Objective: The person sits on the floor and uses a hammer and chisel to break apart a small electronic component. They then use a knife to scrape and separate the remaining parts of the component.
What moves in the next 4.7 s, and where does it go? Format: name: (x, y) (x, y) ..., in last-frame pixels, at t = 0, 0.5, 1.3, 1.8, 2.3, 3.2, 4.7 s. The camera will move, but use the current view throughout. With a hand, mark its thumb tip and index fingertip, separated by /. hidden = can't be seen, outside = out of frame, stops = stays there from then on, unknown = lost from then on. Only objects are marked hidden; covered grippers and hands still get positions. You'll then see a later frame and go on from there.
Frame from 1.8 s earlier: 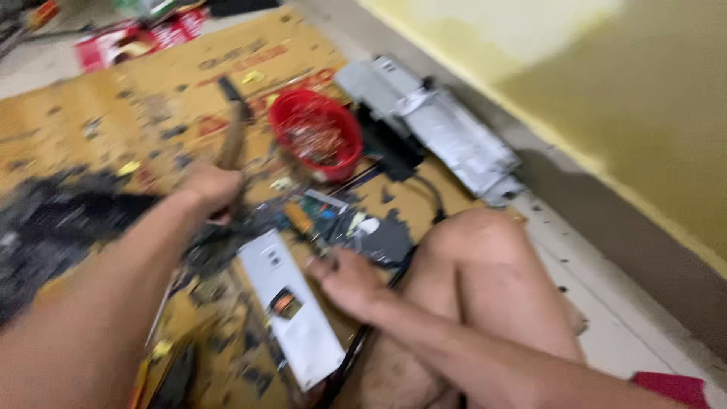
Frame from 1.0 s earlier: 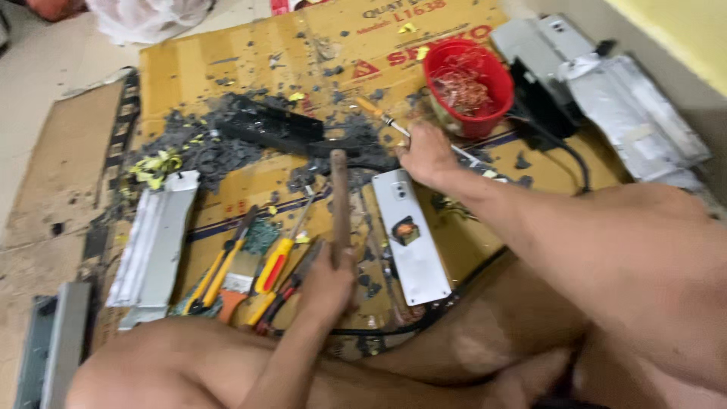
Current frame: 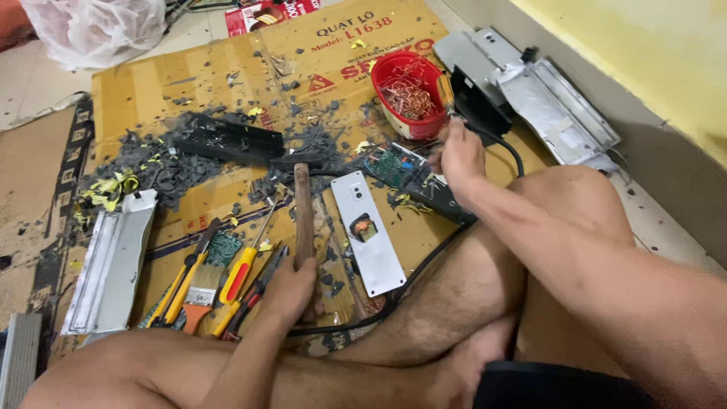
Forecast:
wooden-handled hammer: (303, 220) (303, 226) (300, 242) (300, 242) (300, 242) (302, 239) (255, 275)
chisel with amber handle: (449, 105) (389, 151) (374, 187) (357, 194) (359, 199) (346, 198) (348, 208)
left hand: (324, 263)/(308, 267) (327, 263)/(310, 250) (365, 267)/(343, 258) (364, 268)/(349, 262) (360, 247)/(351, 227) (325, 243)/(329, 252) (289, 283)/(282, 297)
right hand: (453, 120)/(435, 142) (416, 179)/(405, 193) (363, 220)/(368, 220) (353, 226)/(358, 224) (354, 222)/(360, 224) (349, 227)/(356, 223) (351, 231)/(365, 228)

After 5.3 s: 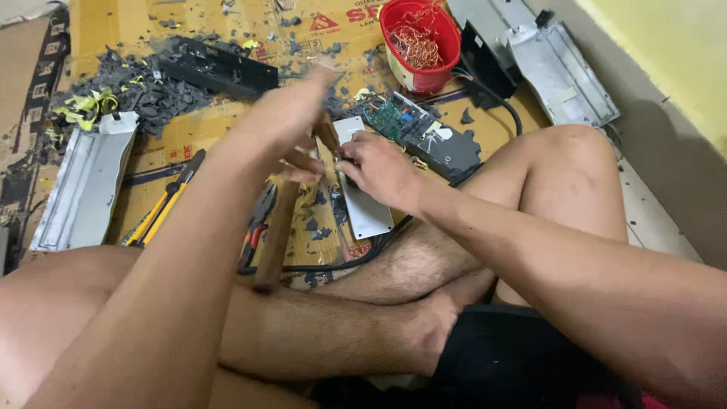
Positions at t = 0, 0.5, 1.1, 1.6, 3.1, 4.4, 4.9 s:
chisel with amber handle: (334, 145) (330, 180) (331, 183) hidden (338, 182) hidden hidden
small black component with copper coil: (346, 168) (350, 172) (353, 177) hidden (349, 177) hidden (366, 160)
left hand: (334, 56)/(338, 139) (328, 176)/(327, 183) (322, 177)/(325, 176) (363, 163)/(342, 171) (335, 189)/(331, 192) (346, 173)/(341, 175) (303, 215)/(304, 207)
right hand: (342, 165)/(346, 166) (350, 188)/(351, 166) (353, 187)/(354, 167) (349, 185)/(350, 173) (355, 186)/(359, 174) (348, 193)/(355, 175) (368, 169)/(376, 153)

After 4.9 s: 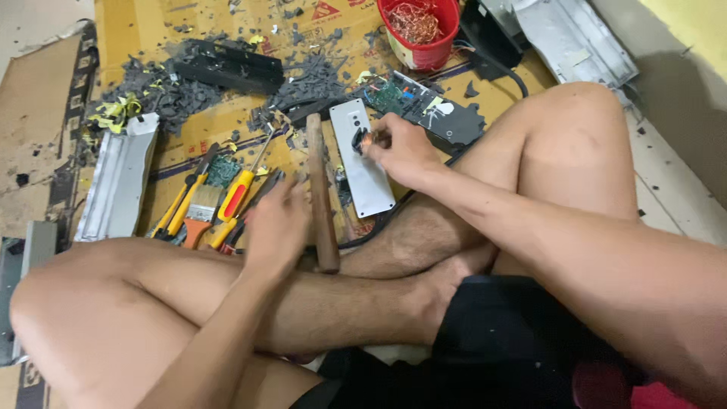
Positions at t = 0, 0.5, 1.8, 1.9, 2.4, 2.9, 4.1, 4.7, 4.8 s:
small black component with copper coil: (367, 141) (345, 192) (349, 188) (350, 188) (368, 167) (362, 164) (351, 189) stops
left hand: (302, 193)/(305, 187) (334, 193)/(336, 200) (344, 194)/(339, 183) (344, 192)/(343, 180) (312, 197)/(325, 181) (321, 196)/(325, 182) (351, 200)/(344, 194) (350, 197)/(348, 195) (351, 197)/(350, 196)
right hand: (367, 148)/(375, 132) (349, 195)/(348, 175) (351, 200)/(340, 174) (357, 193)/(344, 171) (375, 169)/(366, 153) (362, 157)/(368, 159) (353, 183)/(351, 186) stops

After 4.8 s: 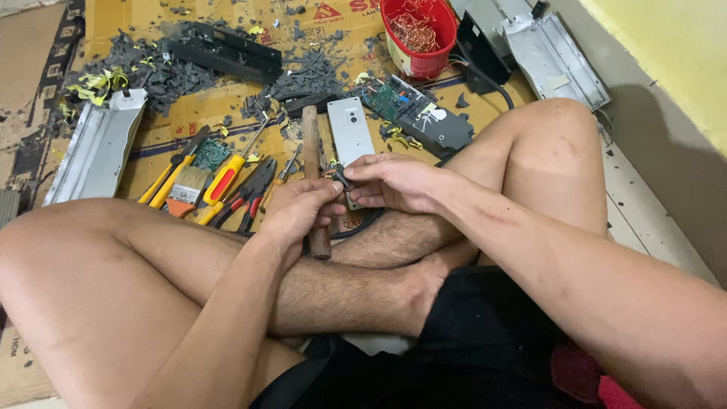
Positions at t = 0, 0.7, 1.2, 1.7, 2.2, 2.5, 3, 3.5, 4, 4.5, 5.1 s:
left hand: (342, 187)/(340, 187) (339, 190)/(325, 174) (337, 194)/(329, 177) (338, 194)/(331, 179) (342, 187)/(341, 189) (338, 181)/(340, 179) (336, 186)/(339, 186) (337, 182)/(337, 184) (334, 182)/(336, 180) (340, 188)/(336, 185) (324, 177)/(326, 184)
right hand: (343, 173)/(342, 175) (343, 178)/(343, 179) (341, 181)/(343, 182) (341, 182)/(343, 181) (343, 176)/(344, 175) (347, 171)/(346, 169) (346, 167)/(337, 169) (342, 171)/(343, 180) (339, 180)/(340, 189) (341, 184)/(339, 191) (342, 189)/(339, 197)

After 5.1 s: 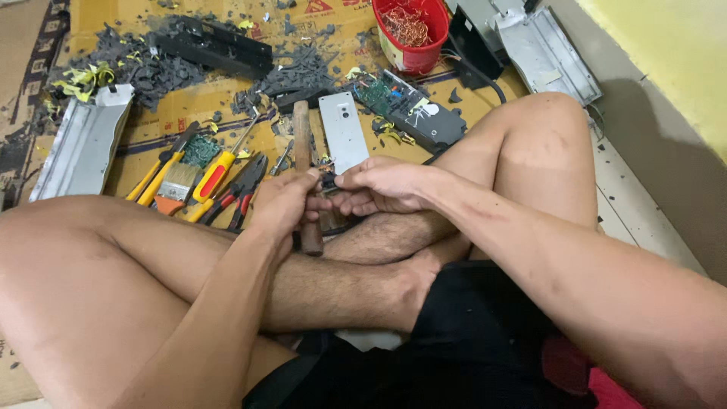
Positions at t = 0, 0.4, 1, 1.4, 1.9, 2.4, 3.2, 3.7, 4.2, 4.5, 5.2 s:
small black component with copper coil: (328, 180) (328, 178) (335, 183) (327, 181) (344, 160) (355, 151) (356, 152) (358, 153) (350, 155) (347, 162) (349, 154)
yellow-handled knife: (211, 201) (211, 201) (211, 201) (211, 201) (211, 201) (211, 201) (211, 201) (263, 186) (323, 169) (334, 167) (335, 169)
left hand: (314, 172)/(317, 179) (320, 178)/(319, 173) (332, 178)/(325, 175) (320, 176)/(322, 180) (281, 157)/(284, 167) (227, 172)/(229, 181) (192, 165)/(199, 164) (218, 176)/(202, 189) (325, 170)/(333, 175) (348, 156)/(354, 168) (338, 160)/(343, 153)
right hand: (333, 184)/(331, 193) (334, 182)/(330, 188) (332, 177)/(333, 184) (329, 179)/(330, 186) (347, 153)/(353, 157) (349, 142)/(348, 151) (342, 136)/(338, 147) (350, 140)/(340, 148) (353, 155)/(345, 148) (349, 156)/(346, 156) (346, 153)/(349, 149)

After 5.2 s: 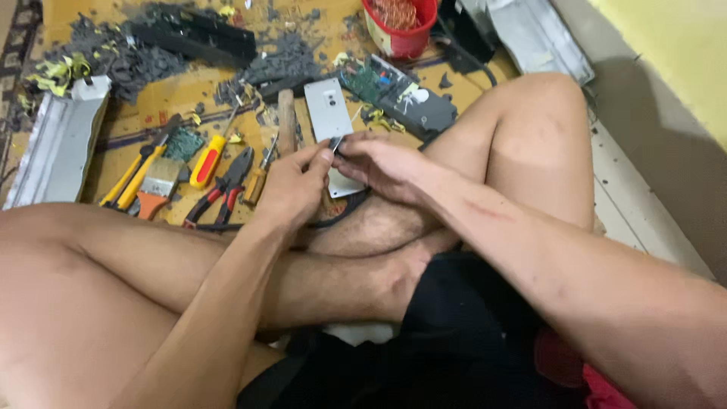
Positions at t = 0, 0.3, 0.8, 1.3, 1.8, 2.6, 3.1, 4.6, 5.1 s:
yellow-handled knife: (321, 161) (325, 161) (330, 153) (313, 159) (297, 167) (250, 154) (223, 114) (316, 170) (250, 147)
left hand: (324, 152)/(330, 145) (323, 154)/(329, 144) (328, 142)/(334, 140) (311, 131)/(317, 134) (289, 139)/(303, 139) (258, 125)/(265, 129) (245, 75)/(239, 91) (331, 155)/(326, 142) (271, 127)/(277, 141)

